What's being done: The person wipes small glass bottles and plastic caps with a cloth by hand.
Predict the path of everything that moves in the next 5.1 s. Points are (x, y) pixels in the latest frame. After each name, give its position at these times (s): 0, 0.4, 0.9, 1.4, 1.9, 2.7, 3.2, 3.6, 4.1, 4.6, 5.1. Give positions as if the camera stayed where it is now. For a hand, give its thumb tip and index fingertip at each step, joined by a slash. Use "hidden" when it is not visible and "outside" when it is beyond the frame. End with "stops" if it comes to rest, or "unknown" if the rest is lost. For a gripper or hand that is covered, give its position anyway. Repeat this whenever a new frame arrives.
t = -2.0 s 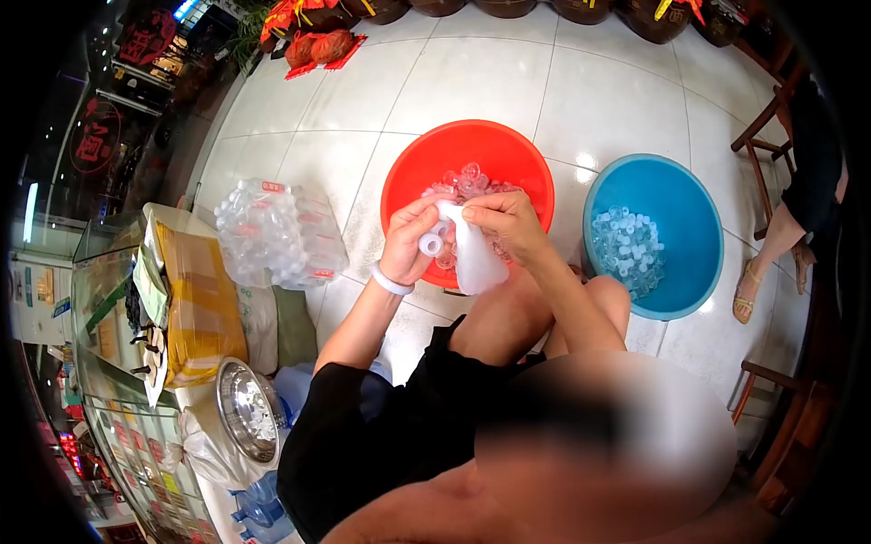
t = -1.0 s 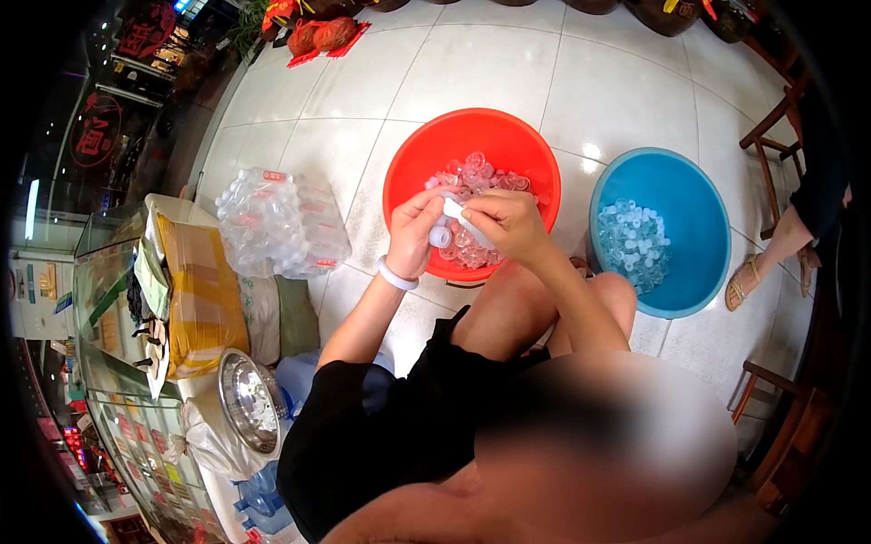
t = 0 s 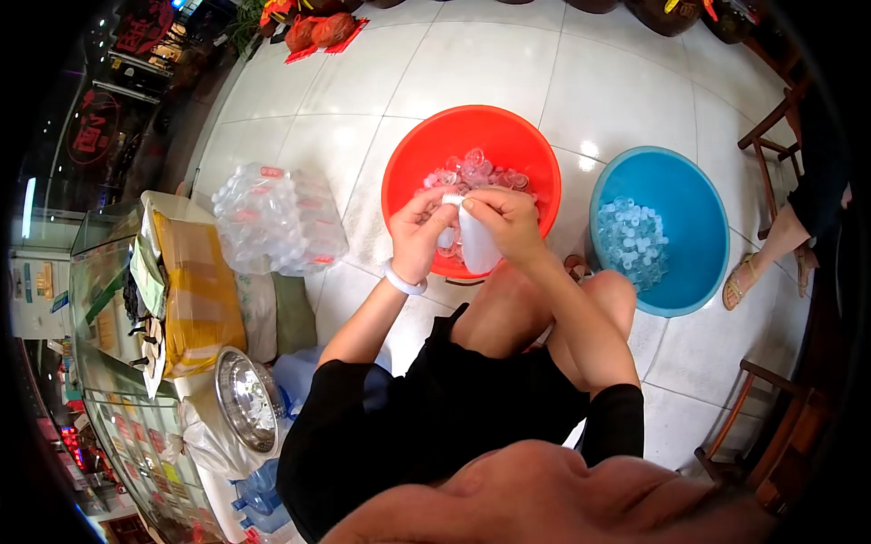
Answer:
white wiping cloth: (475, 238) (480, 226) (480, 241) (478, 237) (482, 241) (438, 276) (398, 313) (375, 377) (373, 370) (406, 270) (417, 228)
bunch of small white plastic caps: (446, 231) (450, 213) (439, 212) (443, 207) (438, 213) (391, 269) (364, 302) (333, 354) (341, 351) (368, 268) (368, 242)
left hand: (450, 209)/(454, 190) (460, 218)/(456, 196) (454, 216)/(446, 197) (458, 212)/(447, 199) (455, 215)/(445, 204) (398, 247)/(397, 237) (373, 284)/(367, 273) (331, 340)/(331, 327) (345, 337)/(344, 318) (367, 245)/(369, 230) (359, 229)/(373, 209)
right hand: (468, 207)/(462, 205) (473, 204)/(470, 204) (467, 213)/(464, 211) (468, 211)/(467, 208) (465, 216)/(465, 213) (414, 241)/(410, 243) (382, 291)/(387, 289) (349, 343)/(348, 346) (360, 349)/(358, 348) (394, 246)/(390, 242) (427, 203)/(420, 202)

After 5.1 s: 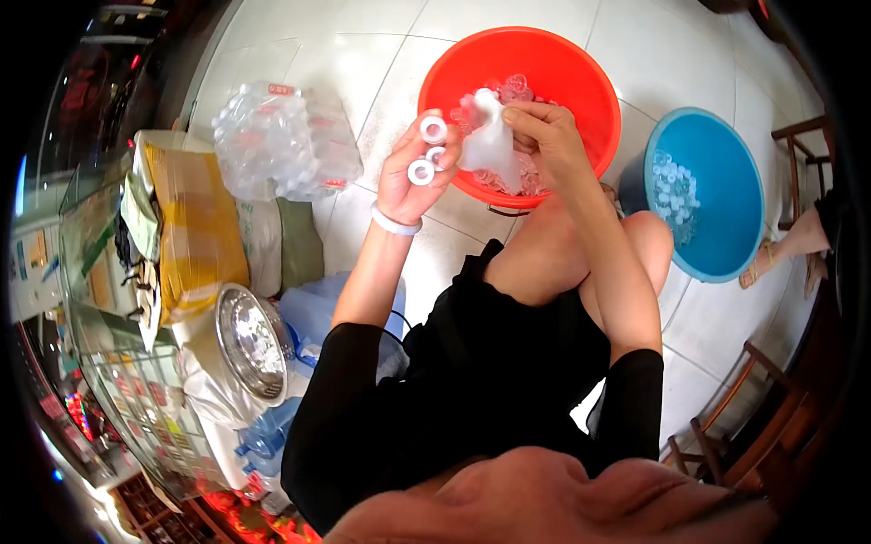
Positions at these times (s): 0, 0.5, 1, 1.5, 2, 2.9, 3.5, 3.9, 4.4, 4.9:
white wiping cloth: (490, 143) (489, 154) (504, 158) (503, 155) (507, 173) (511, 169) (510, 160) (494, 161) (506, 196) (501, 194)
bunch of small white plastic caps: (429, 154) (418, 167) (474, 172) (428, 173) (445, 175) (443, 157) (443, 172) (467, 184) (456, 200) (462, 200)
left hand: (418, 136)/(438, 114) (407, 143)/(438, 122) (480, 144)/(482, 124) (419, 133)/(450, 155) (438, 139)/(471, 155) (452, 148)/(439, 126) (431, 145)/(461, 127) (473, 152)/(480, 134) (471, 169)/(480, 158) (471, 169)/(477, 161)
right hand: (507, 114)/(495, 113) (511, 122)/(500, 119) (503, 135)/(503, 140) (508, 138)/(505, 133) (515, 142)/(510, 136) (523, 128)/(522, 132) (520, 138)/(518, 133) (506, 150)/(505, 150) (500, 166)/(496, 168) (495, 163)/(493, 165)

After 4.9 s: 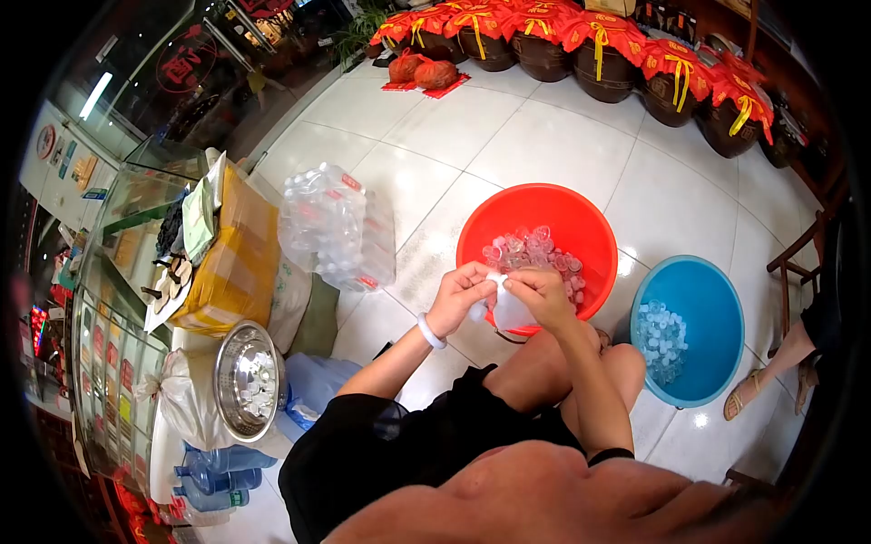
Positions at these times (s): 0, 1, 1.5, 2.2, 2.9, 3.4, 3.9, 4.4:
white wiping cloth: (509, 306) (523, 280) (506, 290) (514, 275) (506, 277) (503, 274) (506, 261) (523, 267)
bunch of small white plastic caps: (480, 305) (480, 284) (489, 295) (475, 282) (494, 295) (492, 292) (488, 275) (486, 286)
left hand: (492, 284)/(497, 279) (477, 260)/(499, 267) (492, 274)/(503, 277) (471, 260)/(488, 269) (491, 273)/(504, 276) (493, 273)/(500, 274) (500, 277)/(501, 264) (480, 262)/(507, 268)
right hand: (509, 283)/(507, 285) (535, 265)/(528, 261) (515, 283)/(521, 288) (530, 263)/(528, 263) (517, 278)/(519, 283) (516, 276)/(520, 284) (521, 274)/(521, 278) (535, 264)/(535, 262)

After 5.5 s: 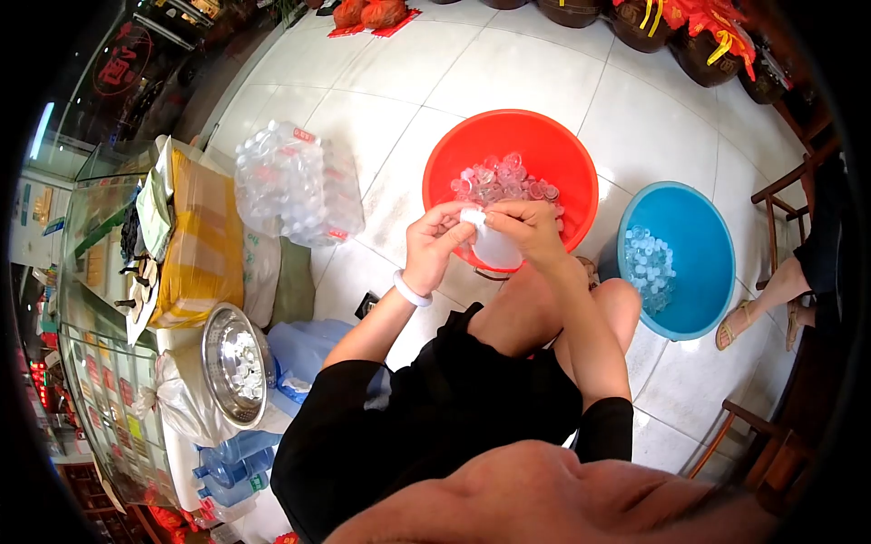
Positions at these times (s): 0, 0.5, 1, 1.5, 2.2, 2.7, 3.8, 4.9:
white wiping cloth: (493, 242) (497, 242) (509, 207) (490, 201) (491, 214) (501, 201) (556, 211) (557, 210)
bunch of small white plastic caps: (464, 231) (470, 232) (462, 228) (467, 232) (450, 216) (456, 216) (479, 227) (478, 226)
left hand: (471, 226)/(472, 205) (473, 230)/(477, 213) (456, 199)/(482, 207) (464, 205)/(483, 204) (442, 197)/(463, 192) (441, 189)/(471, 188) (471, 206)/(490, 201) (468, 203)/(488, 200)
right hand: (487, 223)/(479, 224) (501, 221)/(491, 222) (524, 193)/(515, 185) (505, 212)/(499, 210) (506, 203)/(503, 200) (511, 208)/(507, 203) (510, 221)/(514, 223) (510, 218)/(515, 224)

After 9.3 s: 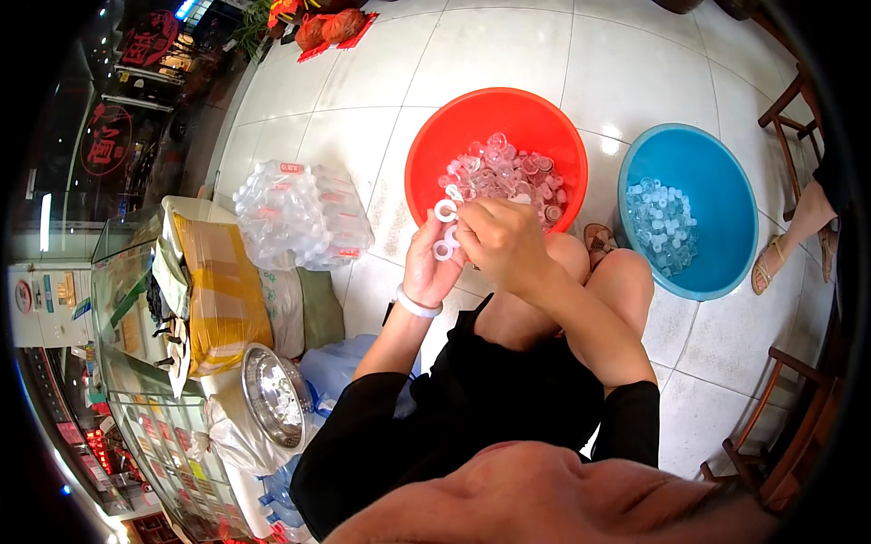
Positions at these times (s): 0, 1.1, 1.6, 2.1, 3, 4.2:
white wiping cloth: (517, 200) (518, 199) (467, 215) (455, 203) (487, 214) (451, 230)
bunch of small white plastic caps: (446, 233) (445, 233) (439, 230) (407, 223) (416, 248) (425, 238)
left hand: (426, 212)/(453, 204) (427, 211)/(454, 204) (417, 209)/(450, 203) (386, 204)/(412, 189) (392, 224)/(429, 215) (420, 229)/(437, 207)
right hand: (469, 220)/(474, 225) (467, 217)/(471, 221) (485, 201)/(490, 206) (475, 209)/(479, 211) (501, 155)/(488, 159) (458, 204)/(454, 207)

